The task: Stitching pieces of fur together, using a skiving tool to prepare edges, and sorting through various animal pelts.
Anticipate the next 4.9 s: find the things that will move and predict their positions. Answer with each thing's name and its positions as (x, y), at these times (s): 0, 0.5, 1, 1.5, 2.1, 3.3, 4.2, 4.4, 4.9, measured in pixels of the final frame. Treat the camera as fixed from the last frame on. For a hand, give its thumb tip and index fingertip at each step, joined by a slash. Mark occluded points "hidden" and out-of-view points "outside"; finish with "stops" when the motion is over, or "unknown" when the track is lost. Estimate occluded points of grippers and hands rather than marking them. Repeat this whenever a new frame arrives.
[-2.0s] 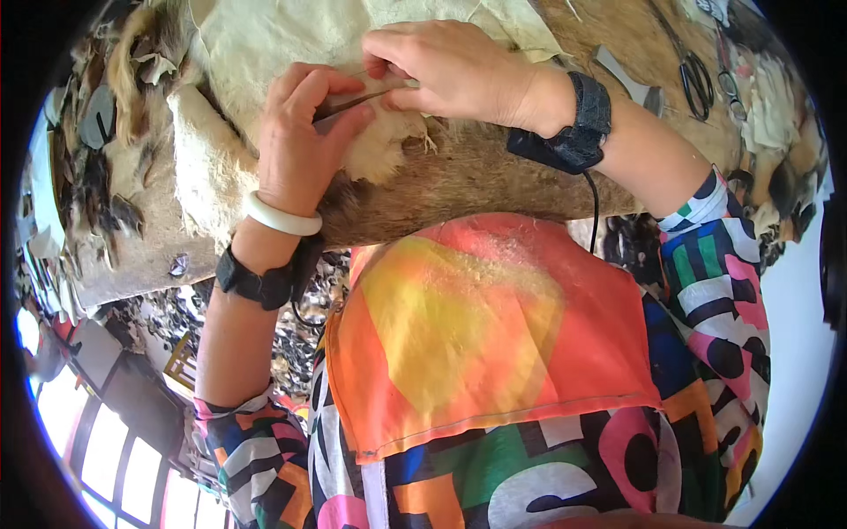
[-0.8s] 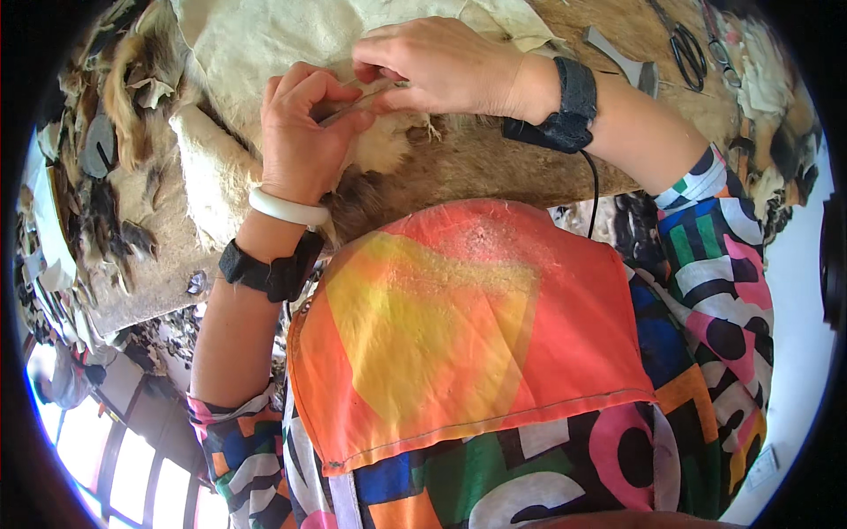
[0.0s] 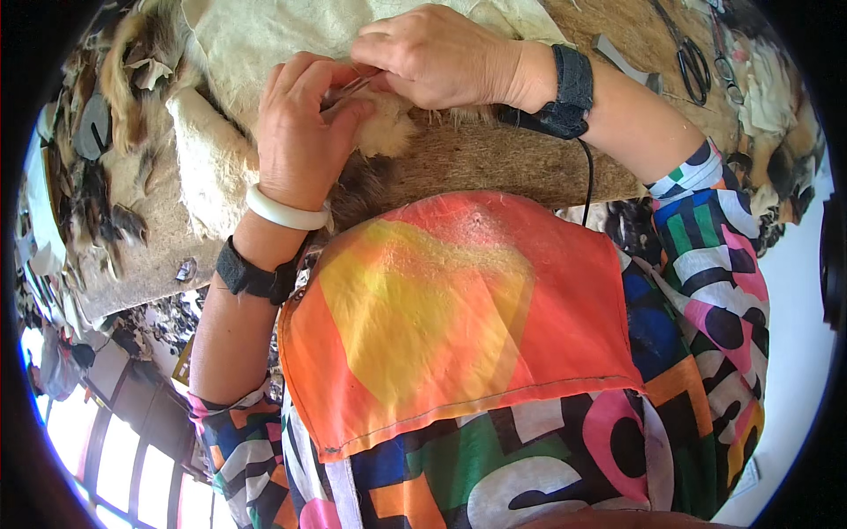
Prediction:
large cream pelt: (304, 26) (306, 30) (298, 41) (301, 44) (301, 46) (317, 52) (308, 53) (314, 54) (349, 55)
ragged fur strip: (384, 130) (378, 125) (378, 124) (374, 124) (374, 131) (364, 142) (351, 172) (314, 192) (361, 147)
sewing needle with thread: hidden hidden (363, 76) (365, 65) (359, 69) (350, 130) hidden hidden hidden
left hand: (359, 101)/(353, 80) (353, 97)/(355, 77) (355, 99)/(347, 89) (356, 103)/(349, 89) (352, 102)/(347, 91) (336, 99)/(334, 94) (330, 112)/(332, 108) (329, 115)/(329, 108) (338, 118)/(336, 107)
right hand: (368, 82)/(365, 67) (386, 83)/(383, 62) (379, 43)/(378, 44) (386, 41)/(388, 37) (385, 78)/(377, 45) (361, 110)/(367, 109) (350, 142)/(356, 129) (343, 168)/(348, 151) (378, 143)/(376, 106)

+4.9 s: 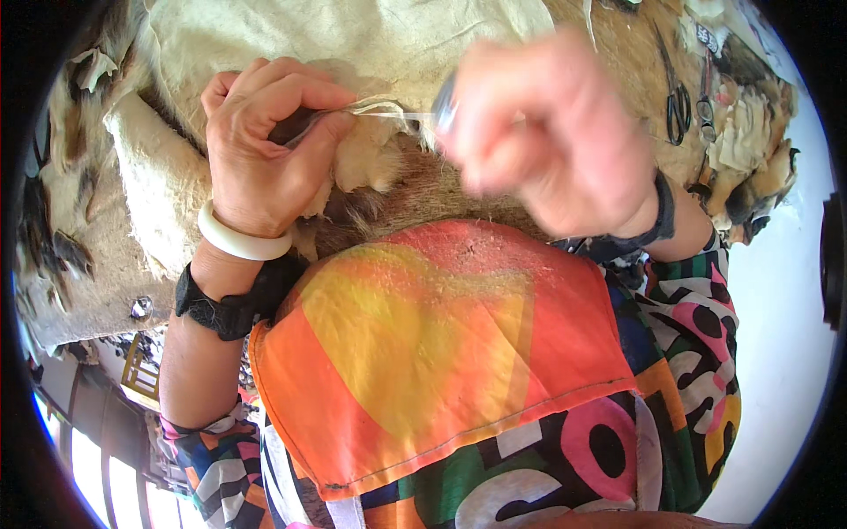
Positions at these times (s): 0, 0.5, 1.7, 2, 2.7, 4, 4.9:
large cream pelt: (364, 40) (365, 37) (334, 29) (326, 32) (308, 40) (370, 47) (333, 49)
sewing needle with thread: hidden hidden (381, 79) (374, 81) (361, 91) hidden (378, 84)

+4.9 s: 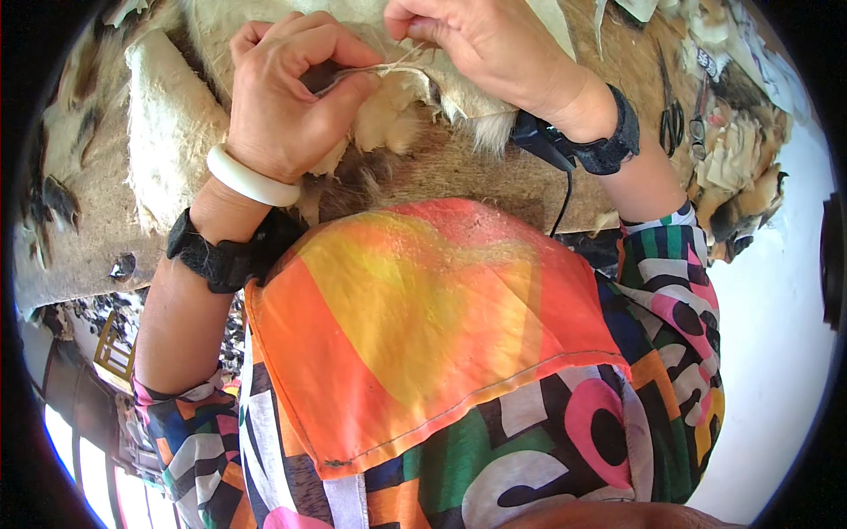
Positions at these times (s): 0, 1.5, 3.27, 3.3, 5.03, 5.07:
large cream pelt: (368, 19) (330, 13) (343, 14) (343, 14) (363, 7) (369, 6)
ragged fur strip: (389, 116) (377, 129) (382, 119) (382, 122) (389, 127) (389, 126)
sewing needle with thread: (405, 56) hidden (384, 43) (383, 50) (411, 60) (409, 60)
left hand: (359, 82)/(358, 69) (347, 68)/(349, 45) (354, 80)/(353, 66) (354, 80)/(353, 67) (388, 71)/(384, 59) (385, 71)/(382, 60)
right hand: (419, 24)/(415, 25) (355, 96)/(356, 84) (397, 59)/(394, 23) (398, 71)/(394, 26) (423, 31)/(449, 28) (424, 38)/(450, 34)

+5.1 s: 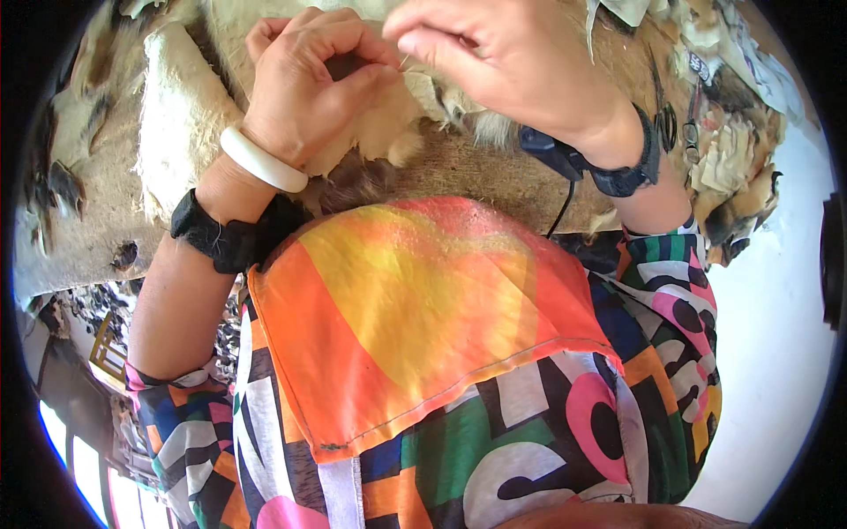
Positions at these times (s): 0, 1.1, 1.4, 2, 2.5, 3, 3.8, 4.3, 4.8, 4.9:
large cream pelt: (368, 9) (374, 29) (374, 29) (368, 32) (416, 13) (371, 6) (296, 21) (323, 20) (412, 28) (413, 28)
ragged fur strip: (386, 126) (344, 126) (344, 126) (355, 128) (382, 105) (349, 115) (290, 128) (324, 134) (360, 129) (361, 130)
sewing needle with thread: (404, 58) (456, 58) (400, 86) (408, 62) (433, 72) (397, 79) (322, 103) (332, 106) (355, 83) (360, 79)
left hand: (383, 72)/(380, 62) (286, 159)/(295, 102) (288, 165)/(273, 109) (302, 127)/(325, 72) (319, 74)/(320, 67) (313, 84)/(318, 67) (245, 136)/(248, 75) (277, 109)/(296, 85) (290, 102)/(311, 89) (294, 101)/(312, 89)
right hand: (417, 37)/(441, 34) (449, 101)/(455, 82) (400, 104)/(414, 87) (409, 93)/(433, 61) (429, 76)/(453, 63) (404, 95)/(433, 63) (352, 92)/(371, 74) (359, 93)/(381, 78) (448, 114)/(475, 85) (451, 109)/(480, 90)

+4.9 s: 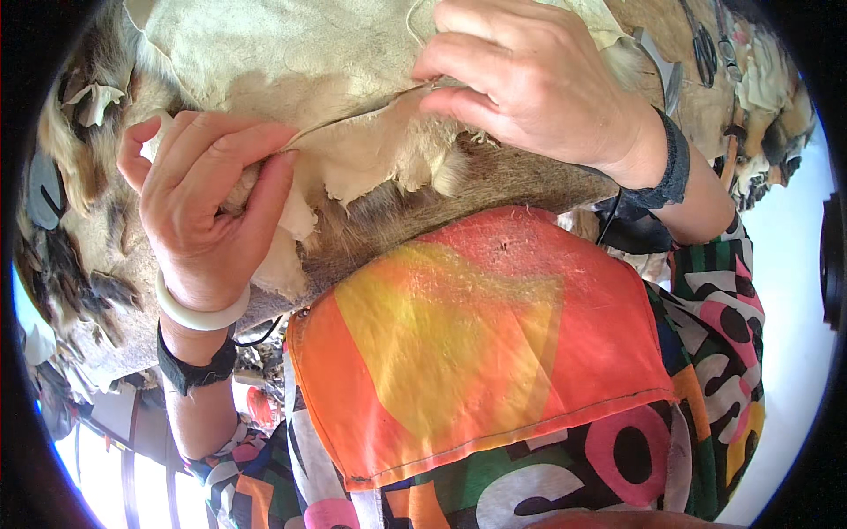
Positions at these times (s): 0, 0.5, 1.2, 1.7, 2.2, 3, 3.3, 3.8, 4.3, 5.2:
large cream pelt: (337, 46) (290, 64) (246, 83) (246, 80) (311, 108) (473, 19) (346, 52) (363, 56) (353, 59) (335, 96)
ragged fur strip: (351, 156) (341, 162) (341, 164) (342, 164) (347, 184) (303, 214) (296, 247) (341, 169) (350, 161) (355, 160)
sewing needle with thread: (323, 112) (337, 81) (318, 99) (307, 111) (299, 117) hidden hidden hidden hidden (312, 104)
right hand: (442, 98)/(463, 69) (377, 109)/(408, 85) (323, 91)/(322, 82) (325, 73)/(339, 69) (324, 122)/(317, 77) (305, 173)/(303, 162) (345, 240)/(347, 227) (392, 258)/(394, 274) outside (315, 68)/(314, 59)

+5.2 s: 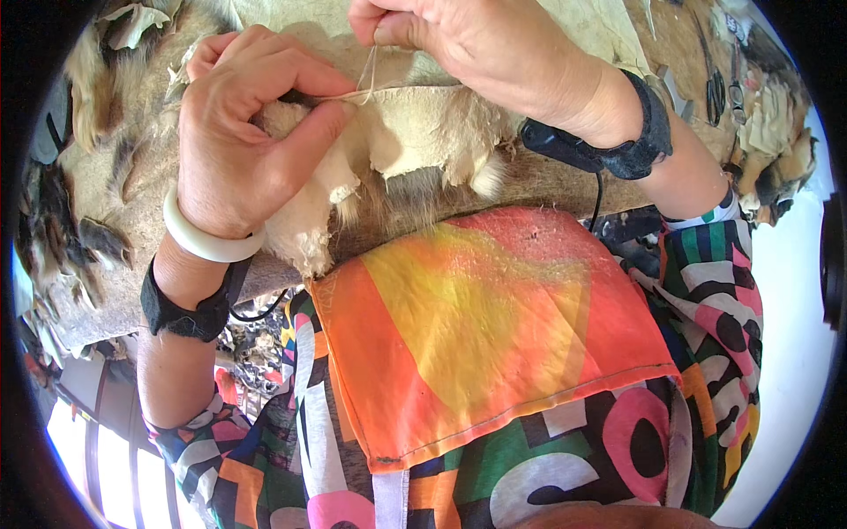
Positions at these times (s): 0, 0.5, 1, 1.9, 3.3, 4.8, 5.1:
large cream pelt: (404, 63) (409, 58) (544, 31) (566, 14) (577, 1) (436, 29) (424, 40)
ragged fur strip: (394, 132) (395, 143) (374, 147) (391, 144) (403, 127) (405, 112) (407, 109)
sewing needle with thread: (367, 69) (362, 61) (352, 141) hidden (380, 51) hidden (392, 39)
left hand: (324, 110)/(324, 99) (324, 107)/(330, 96) (324, 102)/(328, 86) (350, 98)/(343, 64) (338, 95)/(338, 80) (339, 84)/(338, 66) (335, 87)/(339, 66)
right hand: (377, 35)/(381, 26) (379, 80)/(390, 38) (361, 105)/(356, 77) (369, 114)/(352, 97) (394, 58)/(393, 18) outside (418, 21)/(402, 9)

